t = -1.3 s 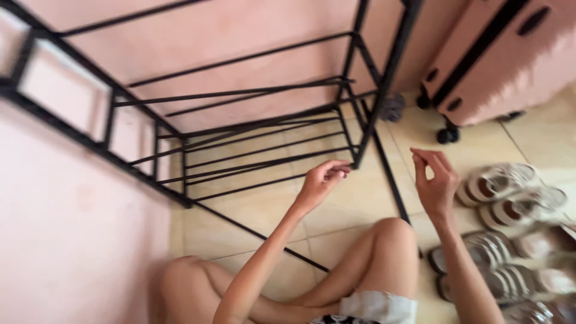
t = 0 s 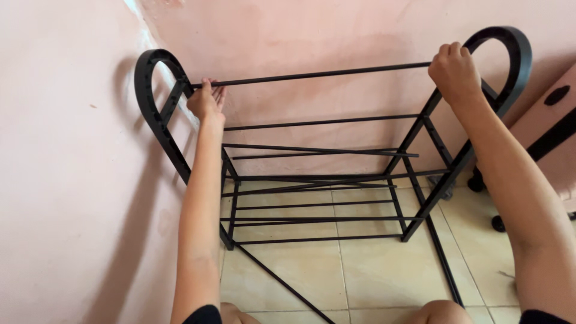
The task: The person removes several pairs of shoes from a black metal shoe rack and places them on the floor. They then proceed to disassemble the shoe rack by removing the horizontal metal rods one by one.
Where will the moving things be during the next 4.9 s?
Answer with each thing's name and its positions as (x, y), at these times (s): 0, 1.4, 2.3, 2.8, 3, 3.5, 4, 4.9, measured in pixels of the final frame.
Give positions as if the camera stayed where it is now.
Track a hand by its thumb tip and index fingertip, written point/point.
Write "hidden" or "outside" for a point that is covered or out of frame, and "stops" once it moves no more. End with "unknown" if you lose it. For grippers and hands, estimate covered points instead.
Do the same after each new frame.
black metal rod: (315, 75) (436, 131) (504, 228) (485, 235) (480, 236) (472, 248) (472, 245) (456, 241)
left hand: (205, 79)/(214, 82) (294, 75)/(300, 77) (463, 278)/(464, 275) (442, 267)/(443, 264) (441, 265)/(440, 264) (440, 264)/(439, 264) (440, 268)/(438, 268) (445, 272)/(439, 266)

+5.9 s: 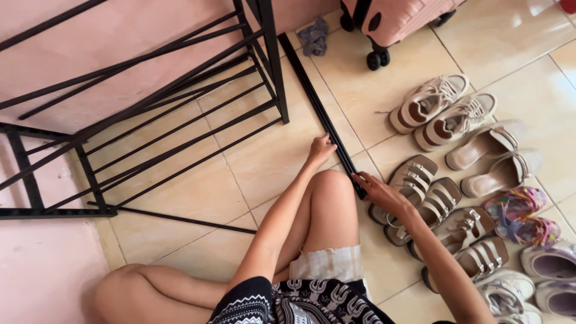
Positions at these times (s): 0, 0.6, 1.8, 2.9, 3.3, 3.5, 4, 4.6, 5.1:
black metal rod: (324, 115) (325, 116) (260, 146) stops
black metal rod: (180, 219) (180, 219) (181, 229) (202, 234) (129, 246) (120, 242) (116, 259) (115, 271) (123, 270)
black metal rod: (121, 65) (121, 65) (121, 65) (121, 65) (121, 65) (121, 65) (105, 71) (114, 44) (108, 43)
left hand: (338, 144)/(328, 130) (340, 149)/(330, 137) (205, 208)/(196, 205) (203, 216)/(211, 208) (168, 228)/(176, 214) (154, 222)/(161, 211) (129, 242)/(137, 233) (128, 250)/(139, 240) (135, 245)/(146, 236)
right hand: (365, 201)/(353, 173) (365, 204)/(357, 170) (245, 224)/(244, 214) (316, 195)/(310, 186) (291, 185)/(285, 178) (271, 185)/(268, 173) (56, 104)/(47, 100) (12, 94)/outside (8, 95)/(3, 91)

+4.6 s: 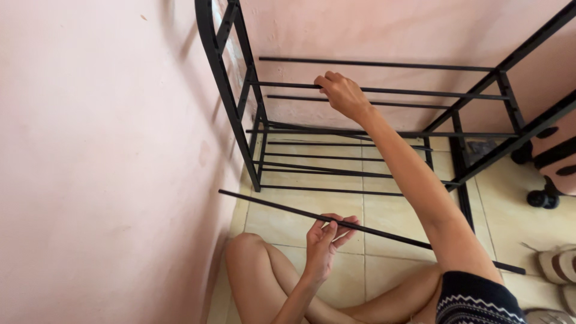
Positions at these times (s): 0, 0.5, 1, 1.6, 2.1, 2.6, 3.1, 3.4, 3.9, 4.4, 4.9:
black metal rod: (364, 229) (374, 232) (311, 140) (270, 159) (325, 88) (330, 80) (328, 81) (321, 79) (319, 79) (319, 83) (327, 77)
black metal rod: (383, 90) (389, 89) (395, 91) (402, 92) (402, 92) (389, 88) (381, 84) (382, 80) (387, 70) (389, 69) (399, 69)
black arched shoe rack side frame: (508, 99) (508, 99) (508, 99) (508, 99) (508, 99) (500, 94) (517, 93) (524, 96) (539, 93) (536, 98) (542, 92)
left hand: (333, 221)/(340, 220) (341, 221)/(348, 219) (318, 143)/(324, 143) (309, 167)/(308, 165) (332, 112)/(333, 106) (320, 93)/(332, 76) (313, 93)/(320, 78) (307, 91)/(313, 78) (306, 91)/(310, 77) (306, 91)/(313, 79) (311, 89)/(319, 74)
right hand: (323, 89)/(320, 85) (323, 89)/(322, 86) (327, 87)/(328, 84) (381, 103)/(378, 85) (473, 122)/(504, 97) (467, 111)/(481, 103) (494, 107)/(492, 111) (516, 105)/(508, 110) (558, 103)/(546, 109) (563, 104)/(551, 109) (561, 105)/(573, 107)

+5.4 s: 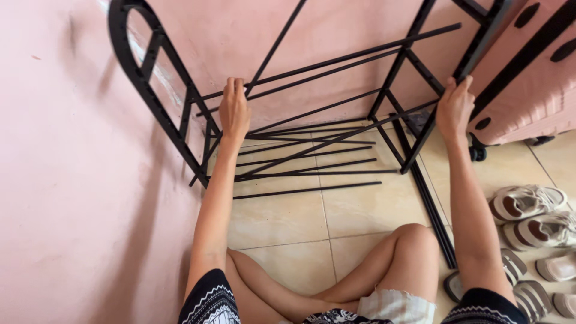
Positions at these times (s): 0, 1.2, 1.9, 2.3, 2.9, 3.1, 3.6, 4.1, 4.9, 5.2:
black metal rod: (249, 87) (253, 87) (282, 103) (294, 101) (198, 124) (321, 154) (483, 209) (447, 193) (421, 186) (419, 178)
black metal rod: (328, 63) (306, 79) (302, 90) (260, 93) (254, 78) (355, 118) (484, 199) (448, 190) (432, 185) (430, 179)
black arched shoe rack side frame: (426, 70) (408, 76) (412, 74) (412, 73) (421, 92) stops
left hand: (240, 98)/(242, 82) (240, 97)/(241, 83) (257, 106)/(261, 94) (245, 108)/(255, 89) (242, 116)/(198, 95) (361, 161)/(312, 119) (521, 234)/(529, 240) (469, 226)/(464, 221) (425, 206)/(426, 207) (424, 202)/(419, 202)
right hand: (450, 79)/(464, 76) (433, 82)/(435, 56) (422, 94)/(444, 53) (418, 98)/(431, 59) (393, 149)/(395, 147) (406, 210)/(397, 212) outside/(471, 321) (490, 268)/(492, 273) (435, 227)/(444, 215) (440, 229)/(444, 217)

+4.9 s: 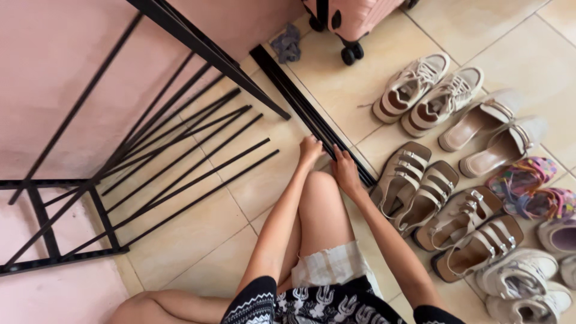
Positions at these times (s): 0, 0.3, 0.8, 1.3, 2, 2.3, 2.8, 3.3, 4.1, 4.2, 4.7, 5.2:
black metal rod: (311, 119) (311, 119) (311, 119) (305, 119) (301, 118) (302, 119) (306, 121) (286, 147) stops
black metal rod: (308, 121) (301, 114) (302, 119) (302, 121) (299, 121) (300, 121) (304, 123) (304, 132) stops
black metal rod: (318, 114) (311, 110) (312, 114) (310, 118) (307, 117) (308, 117) (311, 119) (310, 128) stops
black metal rod: (112, 162) (112, 162) (112, 162) (112, 162) (112, 162) (112, 162) (112, 162) (112, 162) (127, 145) (130, 145) (126, 142) (114, 143)
black arched shoe rack side frame: (193, 40) (193, 40) (193, 40) (193, 40) (193, 40) (193, 40) (193, 40) (193, 40) (181, 38) (181, 38) (180, 32) (179, 27)
left hand: (320, 139)/(323, 139) (317, 136)/(314, 137) (320, 139)/(308, 134) (318, 143)/(304, 128) (322, 145)/(303, 128) (322, 146)/(303, 129) (323, 147)/(305, 131) (291, 160)/(293, 154) (197, 64)/(199, 63) (199, 68)/(201, 67) (196, 76)/(196, 69) (198, 70)/(195, 57)
right hand: (332, 161)/(335, 144) (335, 162)/(334, 148) (380, 170)/(377, 160) (366, 193)/(358, 159) (367, 195)/(361, 160) (361, 196)/(358, 164) (361, 200)/(357, 167) (335, 170)/(332, 151) (188, 45)/(202, 29) (188, 46)/(202, 29) (189, 44)/(202, 21) (198, 51)/(206, 23)

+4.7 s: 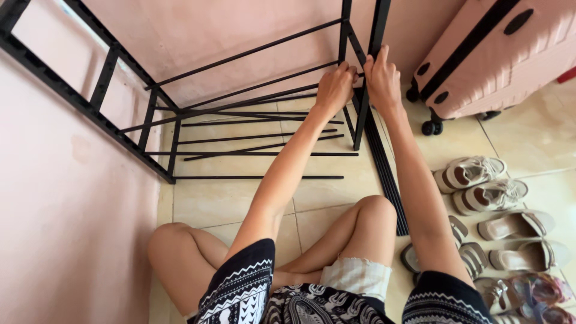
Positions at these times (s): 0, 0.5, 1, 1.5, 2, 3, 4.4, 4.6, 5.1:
black metal rod: (243, 103) (234, 99) (231, 107) (254, 87) (305, 100) (368, 115) (327, 104) (325, 107) (329, 108)
black metal rod: (243, 54) (243, 54) (243, 54) (243, 54) (243, 54) (243, 73) (243, 70) (242, 71) (243, 80)
black arched shoe rack side frame: (360, 50) (355, 47) (365, 48) (372, 48) (366, 54) (386, 40) (389, 28) stops
left hand: (348, 82)/(353, 77) (352, 79)/(356, 70) (353, 84)/(354, 79) (363, 54)/(373, 31) unknown
right hand: (368, 59)/(385, 50) (360, 67)/(378, 53) (373, 68)/(394, 59) (382, 64)/(401, 54) (379, 68)/(397, 64) (401, 66)/(413, 68) (373, 56)/(373, 39) (362, 28)/(372, 24) (351, 11)/(371, 12)

